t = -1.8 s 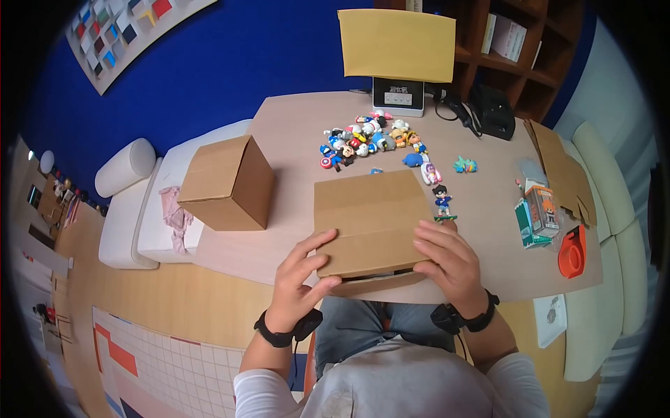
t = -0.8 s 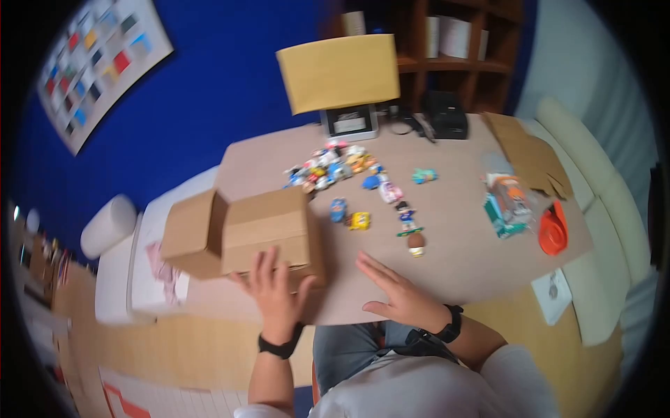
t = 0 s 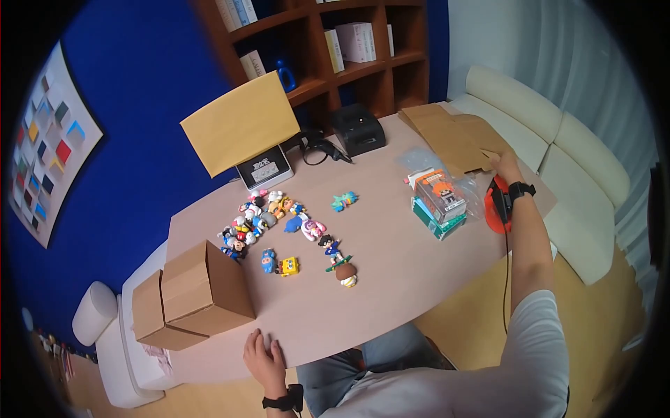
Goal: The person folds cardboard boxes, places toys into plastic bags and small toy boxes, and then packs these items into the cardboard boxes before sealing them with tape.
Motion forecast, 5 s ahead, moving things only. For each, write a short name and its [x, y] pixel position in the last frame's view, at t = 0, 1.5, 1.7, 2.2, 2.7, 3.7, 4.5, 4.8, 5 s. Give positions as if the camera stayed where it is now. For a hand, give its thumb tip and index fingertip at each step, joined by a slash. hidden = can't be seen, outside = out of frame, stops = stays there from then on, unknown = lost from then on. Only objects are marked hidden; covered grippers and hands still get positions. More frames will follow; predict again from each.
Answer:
brown cardboard box: [461, 138] [307, 201] [266, 323] [251, 326] [268, 335] [296, 331] [308, 321] stops
left hand: [274, 346]/[261, 335] [300, 382]/[302, 377] [305, 312]/[319, 289] [278, 329]/[284, 312] [328, 404]/[330, 408] [290, 355]/[268, 336] [254, 326]/[250, 308] [247, 323]/[254, 316] [248, 325]/[245, 305]
right hand: [489, 161]/[496, 155] [265, 53]/[267, 43] [172, 200]/[178, 185] [167, 276]/[181, 267] [297, 317]/[294, 242] [316, 314]/[302, 300] [313, 303]/[286, 286] [306, 306]/[290, 296] [307, 299]/[289, 283]

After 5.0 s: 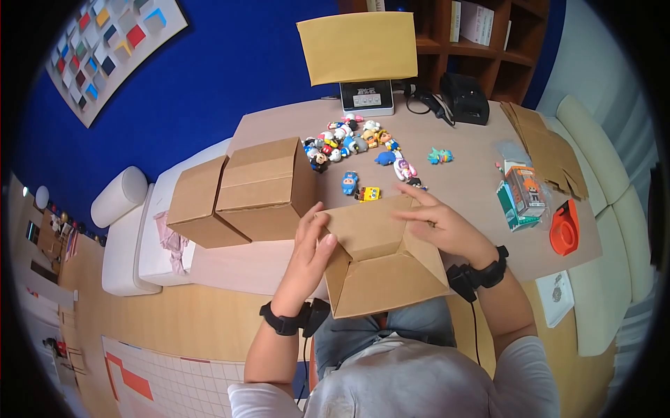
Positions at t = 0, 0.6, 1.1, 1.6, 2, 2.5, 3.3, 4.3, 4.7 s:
brown cardboard box: [383, 256] [369, 235] [363, 245] [370, 222] [358, 215] stops
stack of small orange and teal toy boxes: [522, 195] [522, 195] [522, 195] [522, 195] [522, 195] [522, 194] [496, 247] [508, 253] [468, 160]
left hand: [331, 237]/[330, 215] [227, 286]/[259, 224] [344, 301]/[280, 251] [343, 294]/[331, 287] [324, 277]/[293, 250] [334, 279]/[307, 256] [469, 218]/[471, 215] [515, 255]/[489, 231] [442, 156]/[383, 109]
right hand: [409, 228]/[395, 206] [506, 237]/[445, 181] [420, 243]/[448, 193] [422, 262]/[439, 225] [488, 238]/[506, 215] [515, 222]/[541, 195] [496, 281]/[518, 252] [496, 271]/[521, 259] [507, 274]/[553, 249]

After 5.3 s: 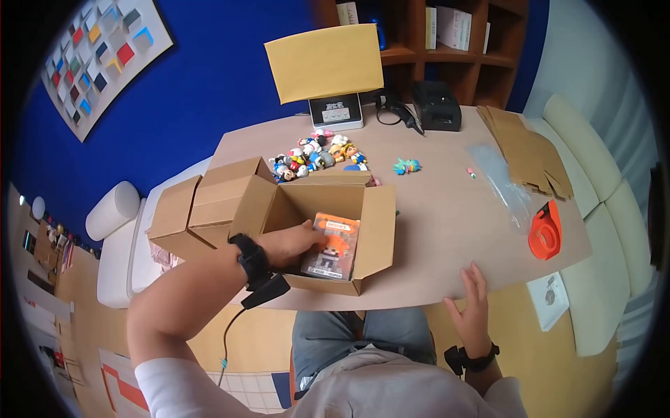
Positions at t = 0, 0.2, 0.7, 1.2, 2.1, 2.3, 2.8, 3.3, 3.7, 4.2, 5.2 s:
brown cardboard box: [224, 196] [224, 196] [224, 196] [224, 196] [224, 196] [224, 196] [224, 196] [224, 196] [224, 196] [224, 196] [240, 211]
brown cardboard box: [317, 232] [317, 232] [340, 237] [347, 238] [349, 234] [351, 234] [347, 233] [341, 234] [347, 236] [355, 230] [380, 233]
orange tape dispenser: [544, 232] [544, 232] [544, 232] [544, 232] [544, 232] [544, 232] [553, 232] [377, 163] [273, 204] [344, 172] [497, 200]
left hand: [334, 238]/[331, 226] [294, 228]/[292, 190] [259, 289]/[287, 257] [309, 221]/[305, 193] [324, 287]/[318, 281] [329, 287]/[317, 280] [330, 288]/[316, 278] [326, 295]/[324, 291] [326, 295]/[326, 289] [333, 294]/[330, 292] [238, 203]/[225, 186]
right hand: [446, 299]/[462, 271] [439, 295]/[449, 268] [399, 203]/[386, 199] [380, 218]/[380, 174] [394, 280]/[396, 249] [496, 235]/[517, 214] [562, 243]/[562, 239] [416, 173]/[386, 134] [259, 246]/[256, 239] [374, 144]/[338, 142] [533, 197]/[516, 172]

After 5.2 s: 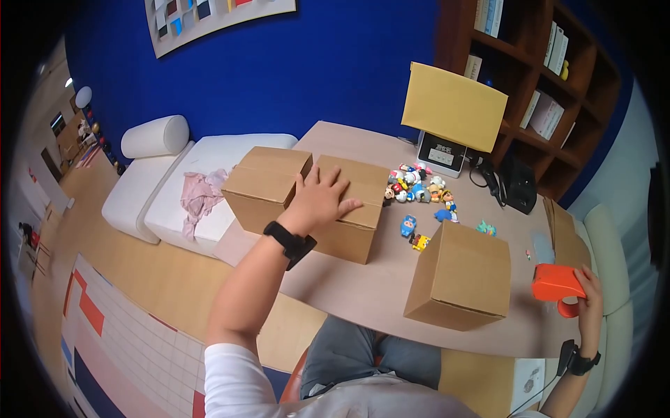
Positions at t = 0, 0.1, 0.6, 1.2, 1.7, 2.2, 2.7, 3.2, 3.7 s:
brown cardboard box: [343, 209] [352, 217] [371, 237] [371, 240] [374, 232] stops
brown cardboard box: [262, 186] [262, 186] [262, 186] [262, 186] [262, 186] [270, 191] [276, 200] [277, 196] [278, 189]
orange tape dispenser: [558, 285] [562, 278] [331, 181] [329, 190] [439, 200] [436, 164] [218, 182] [226, 168] [317, 150]
left hand: [358, 204]/[342, 179] [369, 217]/[350, 191] [385, 269]/[376, 253] [384, 269]/[375, 254] [386, 268]/[376, 255] [269, 203]/[256, 182] [304, 208]/[292, 198] stops
right hand: [580, 291]/[578, 270] [586, 290]/[584, 265] [360, 171]/[338, 156] [336, 162]/[327, 162] [460, 187]/[443, 183] [462, 143]/[442, 136] [215, 160]/[212, 161] [222, 148]/[216, 148] [331, 138]/[313, 121]

